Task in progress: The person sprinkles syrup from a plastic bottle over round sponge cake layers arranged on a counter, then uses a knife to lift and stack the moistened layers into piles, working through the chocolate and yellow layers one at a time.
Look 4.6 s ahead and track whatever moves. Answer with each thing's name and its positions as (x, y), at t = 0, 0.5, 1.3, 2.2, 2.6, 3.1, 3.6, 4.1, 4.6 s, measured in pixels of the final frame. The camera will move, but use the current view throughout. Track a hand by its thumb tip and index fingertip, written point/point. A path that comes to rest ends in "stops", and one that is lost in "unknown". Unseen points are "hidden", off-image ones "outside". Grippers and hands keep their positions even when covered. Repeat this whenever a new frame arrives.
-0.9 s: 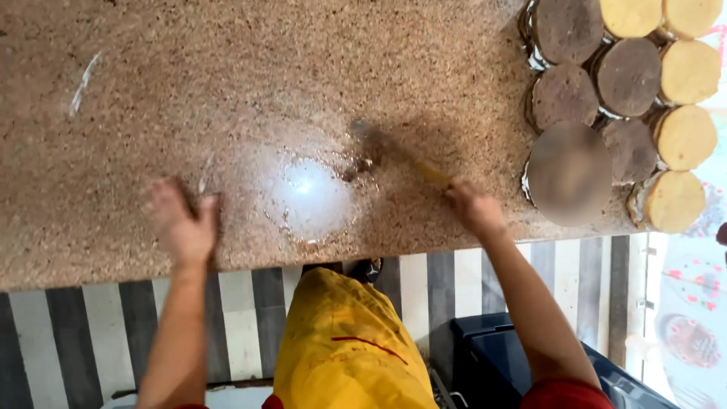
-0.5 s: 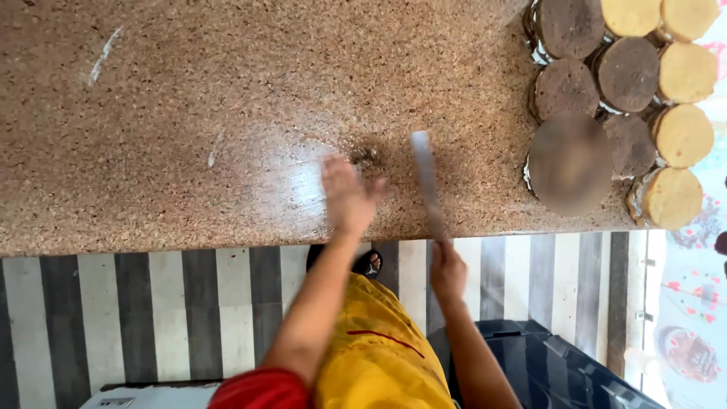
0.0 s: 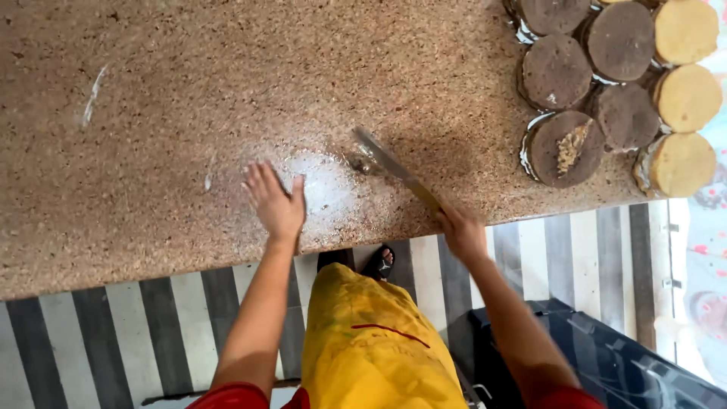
long metal spatula knife: (410, 182) (381, 212) (542, 166) (449, 152) (452, 182) (374, 211) (486, 213) (439, 204) (432, 235)
left hand: (315, 176)/(273, 158) (394, 152)/(367, 132) (255, 169)/(228, 155) (333, 150)/(298, 118) (330, 184)/(308, 154) (403, 168)/(367, 148) (529, 156)/(498, 121) (384, 177)/(353, 152) (456, 168)/(417, 148)
right hand: (437, 215)/(439, 201) (388, 241)/(387, 239) (533, 202)/(524, 207) (463, 196)/(465, 186) (452, 230)/(452, 221) (388, 254)/(384, 249) (497, 251)/(494, 247) (454, 245)/(454, 241) (437, 255)/(431, 264)

